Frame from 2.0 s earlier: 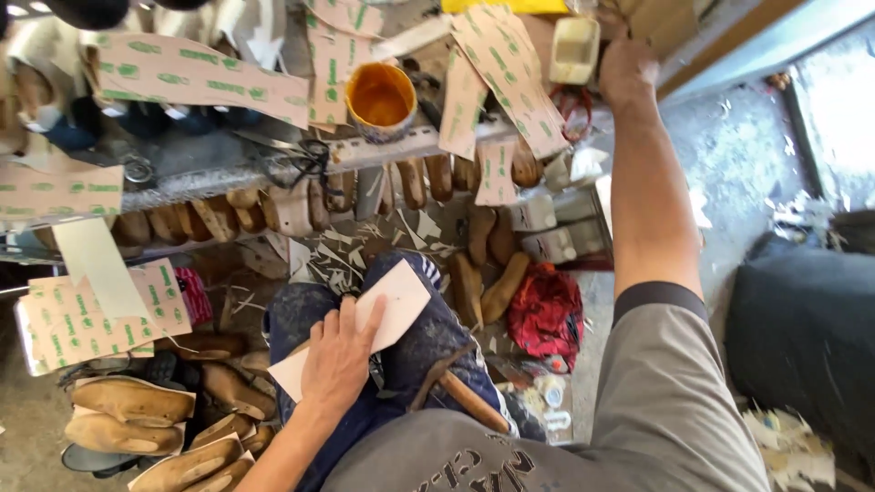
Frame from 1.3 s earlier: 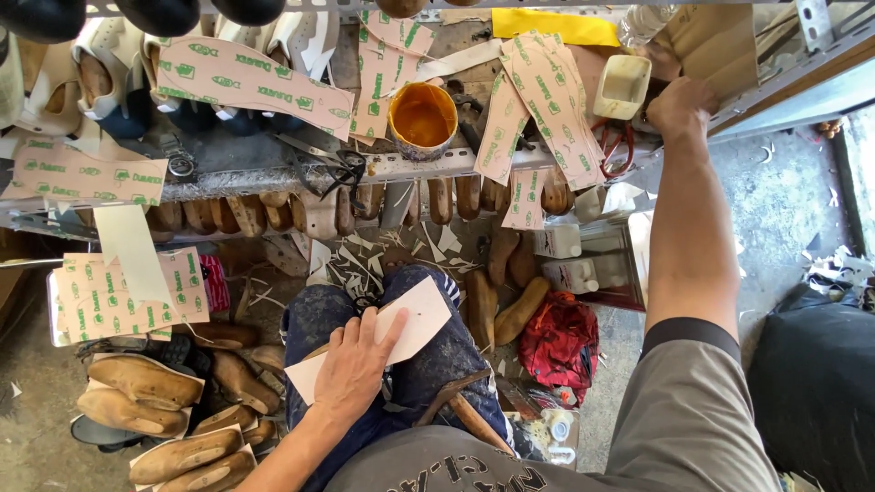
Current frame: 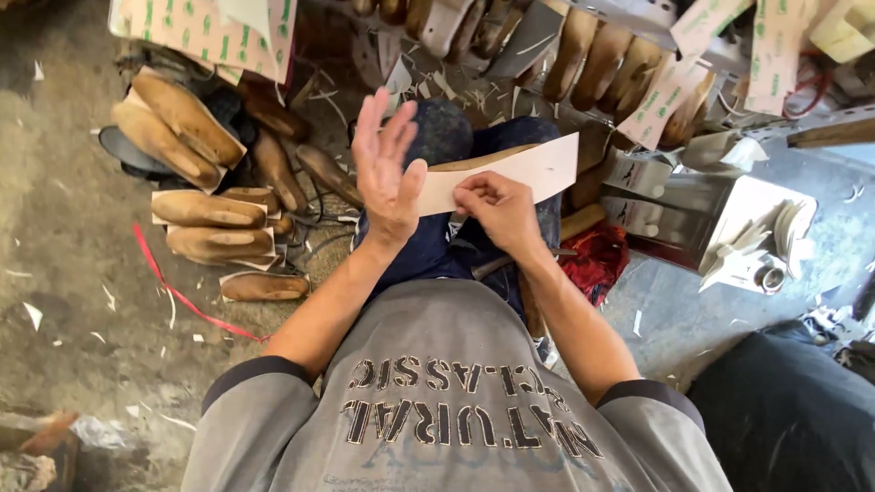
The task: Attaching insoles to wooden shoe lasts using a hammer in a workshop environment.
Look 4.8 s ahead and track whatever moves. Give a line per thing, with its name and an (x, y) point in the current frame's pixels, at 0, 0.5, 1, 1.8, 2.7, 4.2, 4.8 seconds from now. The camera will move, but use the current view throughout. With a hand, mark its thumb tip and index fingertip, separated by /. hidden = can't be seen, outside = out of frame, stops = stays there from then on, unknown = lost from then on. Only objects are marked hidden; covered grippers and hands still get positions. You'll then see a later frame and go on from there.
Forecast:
wooden shoe last with white insole attached: (489, 175) (465, 173) (463, 171) (464, 181) (458, 180) (270, 334) (261, 317)
hammer with wooden handle: (525, 290) (525, 290) (525, 290) (513, 253) (490, 218) (493, 296) (485, 317)
left hand: (427, 165)/(366, 101) (428, 173)/(438, 161) (425, 167)/(435, 156) (417, 167)/(437, 160) (405, 169)/(416, 148) (268, 326)/(263, 351) (271, 302)/(247, 325)
right hand: (455, 192)/(460, 185) (439, 187)/(444, 183) (439, 179)/(445, 180) (492, 267)/(506, 247) (480, 228)/(478, 220) (519, 305)/(529, 320) (500, 331)/(528, 351)

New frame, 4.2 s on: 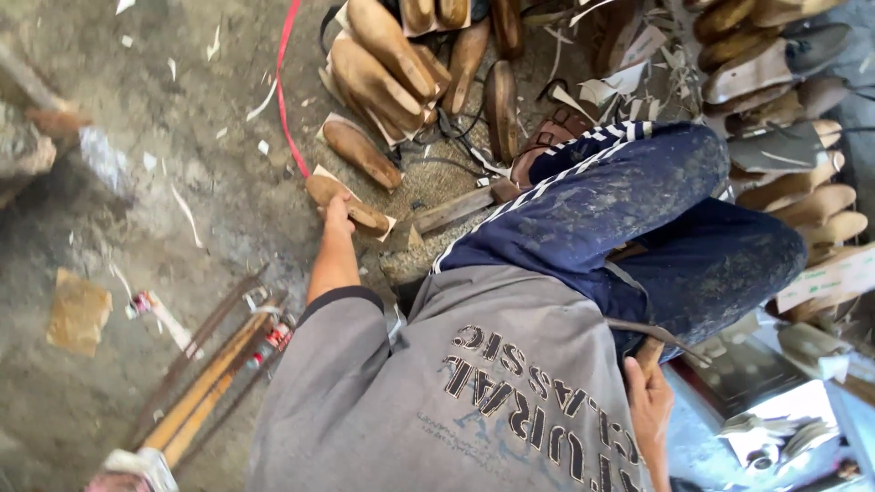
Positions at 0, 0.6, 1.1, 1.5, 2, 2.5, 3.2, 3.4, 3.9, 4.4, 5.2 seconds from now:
wooden shoe last with white insole attached: (350, 204) (356, 185) stops
hammer with wooden handle: (651, 350) (623, 360) (635, 356) stops
left hand: (349, 194)/(321, 210) (367, 177)/(330, 179) (453, 154)/(449, 138) (641, 199)/(658, 160) (661, 236)/(725, 190) (668, 235)/(729, 188) (673, 233)/(741, 187) (674, 235)/(739, 188) (652, 241)/(705, 188) (438, 199)/(421, 202) (469, 174)/(456, 175)
right hand: (633, 362)/(625, 378) (600, 370)/(603, 399) (766, 374)/(768, 362) (741, 363)/(744, 356) (695, 322)/(697, 320) (701, 311)/(702, 322) (704, 306)/(700, 307) (696, 304)/(695, 304) (682, 297)/(686, 296) (821, 312)/(823, 311) outside

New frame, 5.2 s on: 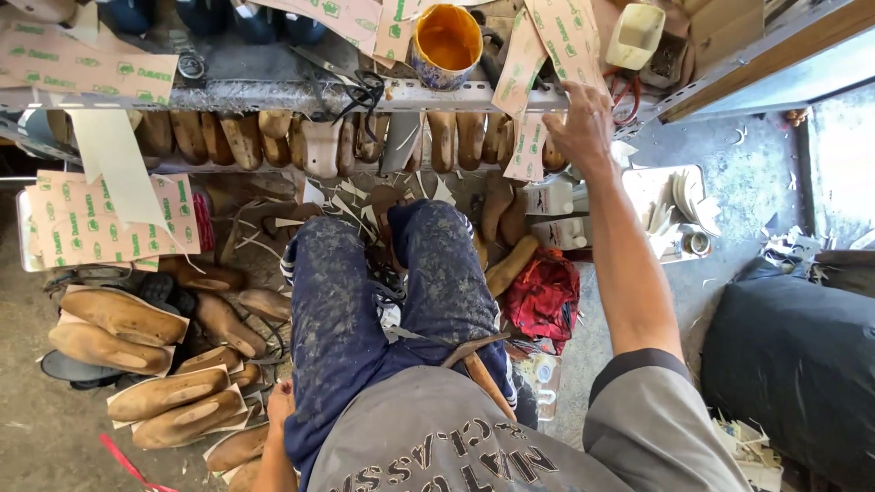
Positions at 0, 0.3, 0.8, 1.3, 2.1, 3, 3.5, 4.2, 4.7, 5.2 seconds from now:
pink insole with green print and white back: (567, 38) (570, 47) (560, 38) (570, 48) (575, 82) (411, 251) (442, 255) (461, 252) (470, 259) (474, 258)
brown wooden shoe last: (228, 324) (228, 324) (228, 324) (228, 324) (228, 324) (228, 324) (228, 324) (237, 337) (253, 342) (253, 342)
pink insole sheet with green print: (562, 40) (562, 40) (556, 42) (531, 47) (507, 89) stops
left hand: (297, 377)/(296, 384) (298, 392)/(297, 388) (298, 383)/(294, 384) (296, 392)/(294, 386) (300, 381)/(306, 392) (284, 365)/(284, 365) (256, 330)/(235, 336) (255, 328)/(224, 330) (282, 303)/(252, 325) (278, 293)/(265, 326)
right hand: (546, 117)/(560, 84) (560, 118)/(594, 89) (548, 103)/(575, 84) (544, 113)/(568, 82) (561, 184)/(600, 143) (376, 307)/(362, 265) (370, 292)/(367, 256) (375, 287)/(371, 247) stops

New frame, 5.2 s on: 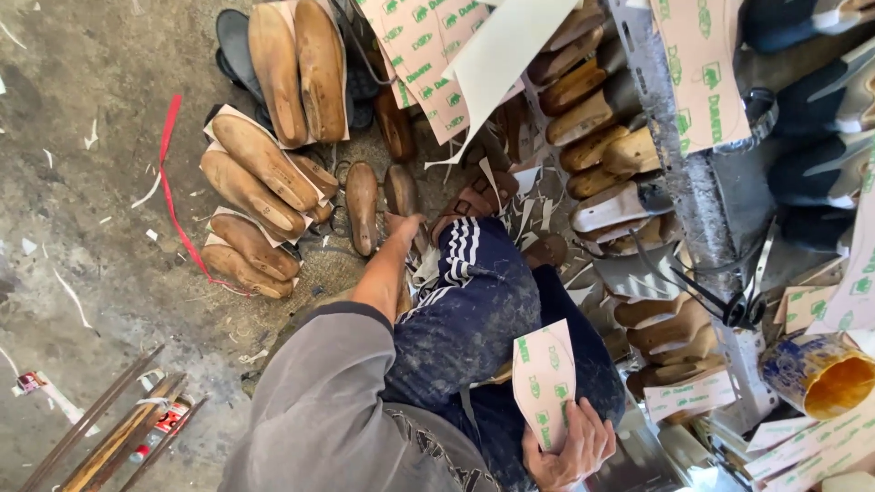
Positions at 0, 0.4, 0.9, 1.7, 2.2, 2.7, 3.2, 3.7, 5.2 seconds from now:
pink insole with green print and white back: (545, 384) (533, 361) (523, 331) (523, 331) (514, 301) (503, 300) (503, 317) (481, 294) (463, 293)
dark brown wooden shoe last: (402, 200) (402, 220) (358, 347) (518, 454) outside outside outside outside (555, 475)
left hand: (424, 217)/(381, 214) (418, 242)/(388, 228) (348, 365)/(411, 314) (419, 374)/(410, 337) (528, 427)/(531, 413) outside outside (523, 469)/(569, 442) (533, 434)/(592, 475)
right hand: (531, 421)/(572, 404) (530, 420)/(566, 399) (495, 490)/(548, 463) outside/(516, 449) outside outside outside outside outside

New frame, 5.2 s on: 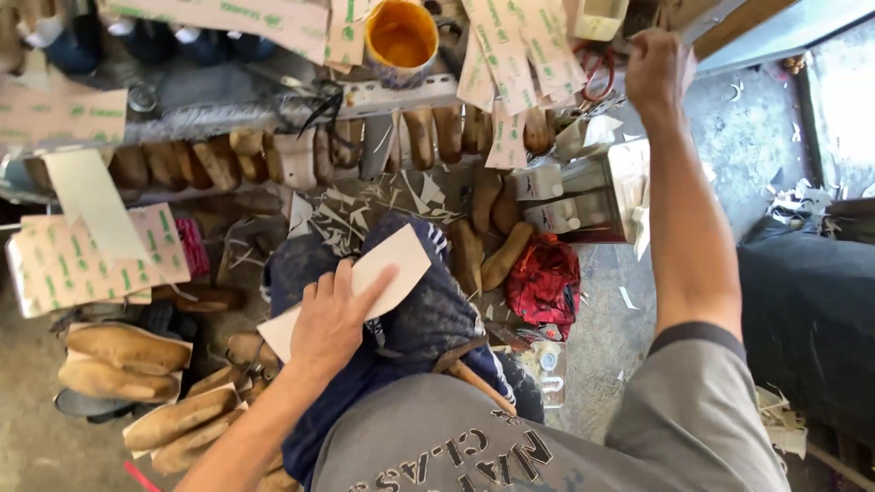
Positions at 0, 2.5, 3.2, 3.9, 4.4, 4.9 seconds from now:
pink insole with green print and white back: (350, 295) (353, 277) (341, 290) stops
dark brown wooden shoe last: (350, 303) (366, 280) (351, 293) stops
left hand: (343, 303)/(393, 266) (361, 278)/(390, 248) (352, 288)/(364, 250) stops
right hand: (644, 46)/(630, 45) (559, 158)/(546, 134) (391, 262)/(386, 261) (435, 232)/(442, 234) (632, 35)/(631, 47) (372, 283)/(376, 280)

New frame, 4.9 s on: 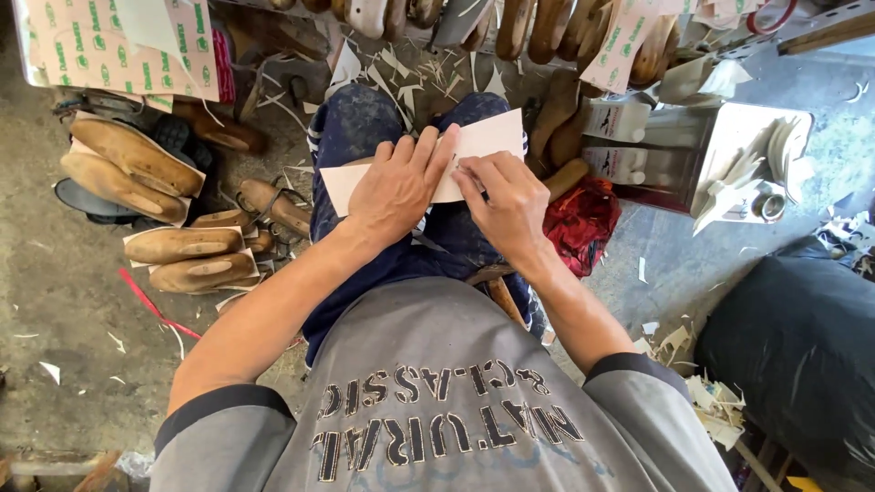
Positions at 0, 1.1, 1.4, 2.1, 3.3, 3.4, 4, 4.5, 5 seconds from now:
hammer with wooden handle: (498, 288) (498, 288) (498, 288) (544, 172) (475, 168) (476, 168) (416, 149) (401, 155) (435, 193)
left hand: (428, 168)/(454, 129) (421, 168)/(472, 142) (417, 169)/(470, 143) (426, 172)/(475, 149) (405, 221)/(376, 103) (399, 217)/(373, 101) (371, 189)/(364, 165) (368, 178)/(374, 158) (361, 182)/(372, 163)
right hand: (457, 167)/(463, 165) (490, 144)/(492, 147) (514, 262)/(539, 280) (520, 186)/(543, 155) (460, 166)/(470, 157) (460, 166)/(468, 165) (397, 181)/(414, 156) (394, 179)/(405, 158) (443, 200)/(440, 177)

